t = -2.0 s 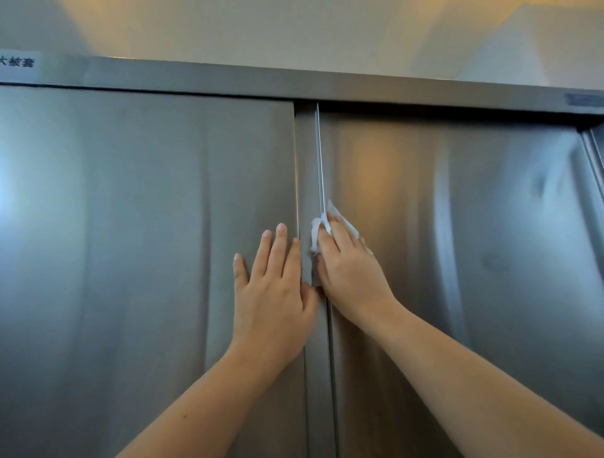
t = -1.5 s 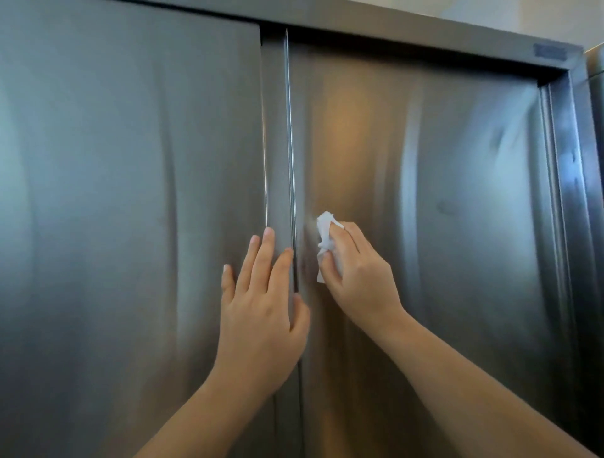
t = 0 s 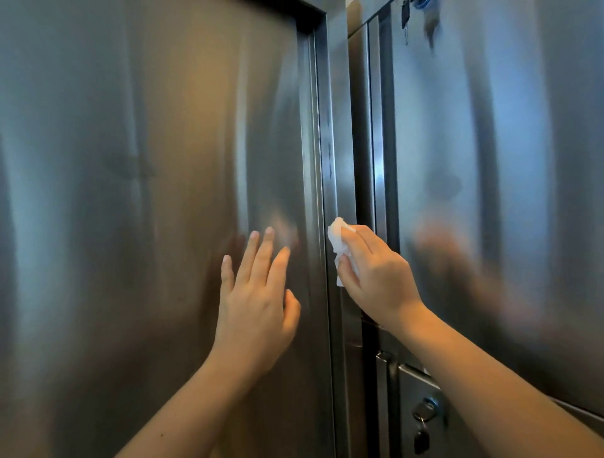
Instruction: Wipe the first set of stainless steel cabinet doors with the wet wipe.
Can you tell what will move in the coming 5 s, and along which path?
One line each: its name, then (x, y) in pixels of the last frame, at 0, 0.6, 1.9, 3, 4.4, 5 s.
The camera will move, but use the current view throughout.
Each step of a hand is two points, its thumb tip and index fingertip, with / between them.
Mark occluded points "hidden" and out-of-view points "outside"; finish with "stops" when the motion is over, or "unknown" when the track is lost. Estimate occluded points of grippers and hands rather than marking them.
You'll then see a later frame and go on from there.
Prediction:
white wet wipe: (339, 241) (290, 169) (284, 138) (290, 96) (293, 46) (289, 34)
left hand: (283, 300)/(282, 255) (249, 196)/(247, 158) (250, 195)/(242, 156) (252, 132)/(244, 94) (250, 138)/(243, 99) (250, 139)/(243, 100)
right hand: (344, 254)/(338, 229) (293, 185)/(290, 154) (274, 150)/(290, 110) (277, 119)/(283, 92) (264, 70)/(288, 24) (262, 58)/(284, 11)

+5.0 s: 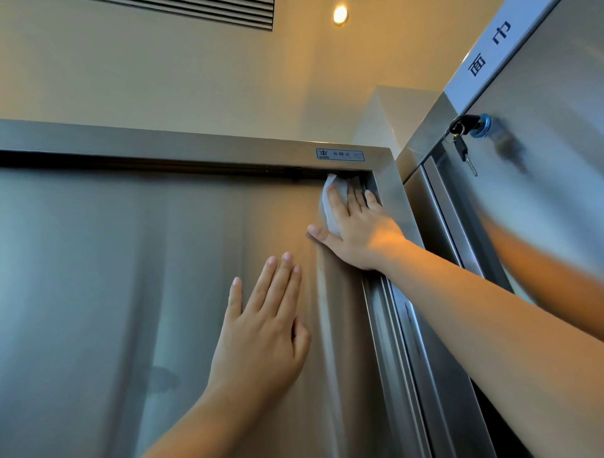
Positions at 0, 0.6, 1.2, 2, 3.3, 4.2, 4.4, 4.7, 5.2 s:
white wet wipe: (336, 198) (353, 267) (370, 350) outside outside outside outside outside outside
left hand: (296, 318)/(291, 272) (308, 361)/(298, 309) (331, 441)/(319, 375) outside outside outside outside outside outside
right hand: (310, 226)/(330, 182) (322, 310)/(342, 248) (343, 406)/(363, 323) outside/(387, 443) outside outside outside outside outside

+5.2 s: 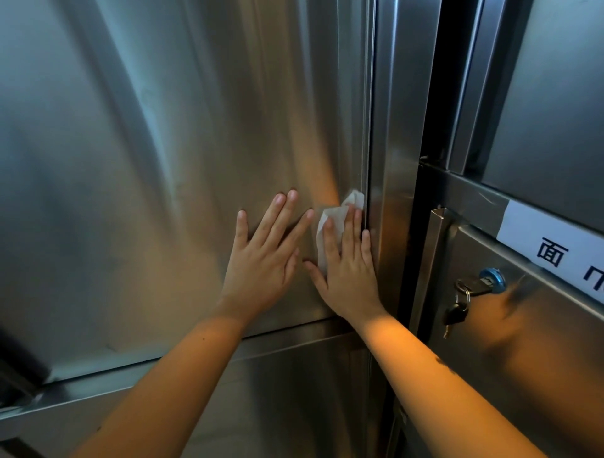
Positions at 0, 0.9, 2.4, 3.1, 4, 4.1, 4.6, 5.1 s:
white wet wipe: (337, 222) (338, 286) (351, 267) (352, 284) (350, 305) (350, 294) (348, 205) (350, 69)
left hand: (297, 241)/(305, 204) (297, 242)/(306, 204) (297, 251)/(303, 208) (297, 253)/(305, 209) (292, 244)/(300, 202) (290, 238)/(299, 197) (295, 170)/(295, 115) (265, 32)/outside
right hand: (306, 257)/(332, 212) (310, 323)/(336, 280) (339, 289)/(367, 252) (330, 302)/(363, 264) (342, 322)/(363, 293) (341, 310)/(363, 278) (333, 233)/(353, 185) (330, 112)/(355, 36)

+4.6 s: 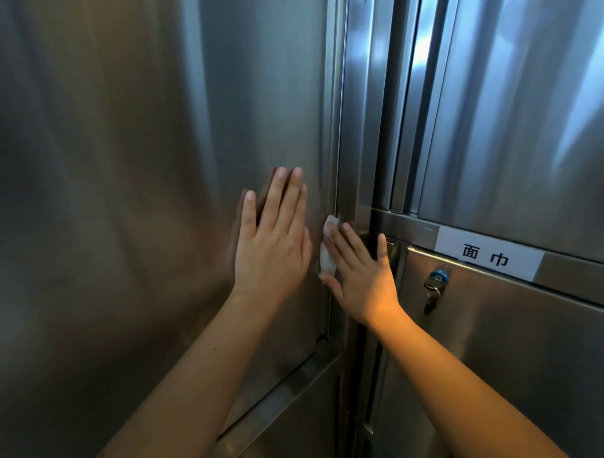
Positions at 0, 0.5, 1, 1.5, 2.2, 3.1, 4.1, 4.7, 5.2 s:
white wet wipe: (327, 246) (332, 142) (336, 36) outside outside outside outside outside outside
left hand: (304, 221)/(296, 175) (299, 113)/(284, 54) (312, 16)/outside outside outside outside outside outside outside
right hand: (322, 272)/(326, 228) (319, 172)/(330, 120) (318, 67)/(329, 3) outside outside outside outside outside (339, 18)/outside

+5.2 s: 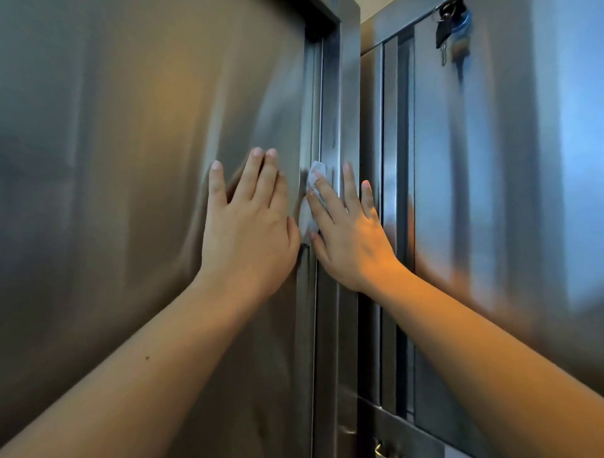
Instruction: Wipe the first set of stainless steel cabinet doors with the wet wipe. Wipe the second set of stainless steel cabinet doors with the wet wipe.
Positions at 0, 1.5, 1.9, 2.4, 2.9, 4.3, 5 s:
white wet wipe: (311, 200) outside outside outside outside outside hidden
left hand: (290, 209)/(274, 161) outside outside outside outside outside unknown
right hand: (309, 222)/(311, 181) outside/(310, 448) outside outside outside outside unknown

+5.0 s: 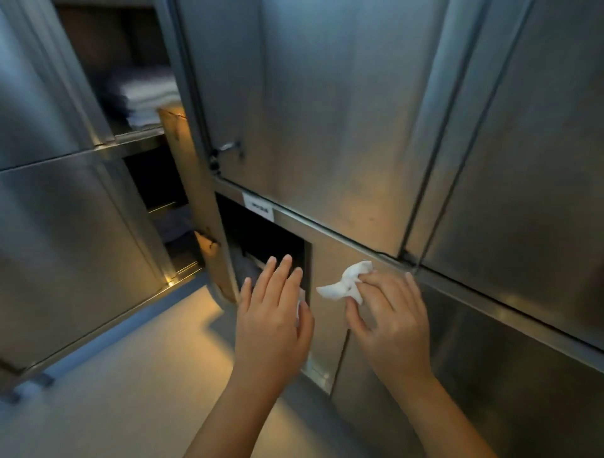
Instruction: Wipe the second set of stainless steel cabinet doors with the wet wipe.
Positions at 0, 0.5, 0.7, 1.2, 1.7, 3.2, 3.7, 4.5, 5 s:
white wet wipe: (347, 282) (96, 304) (58, 300) (95, 191) (123, 169) outside outside outside outside
left hand: (301, 301)/(298, 274) (45, 359)/(32, 324) (19, 359)/(4, 326) (51, 204)/(51, 194) (104, 191)/(99, 173) outside outside outside outside
right hand: (354, 293)/(358, 284) (102, 317)/(104, 298) (65, 308)/(70, 295) (98, 192)/(107, 192) (122, 170)/(130, 170) outside outside outside outside

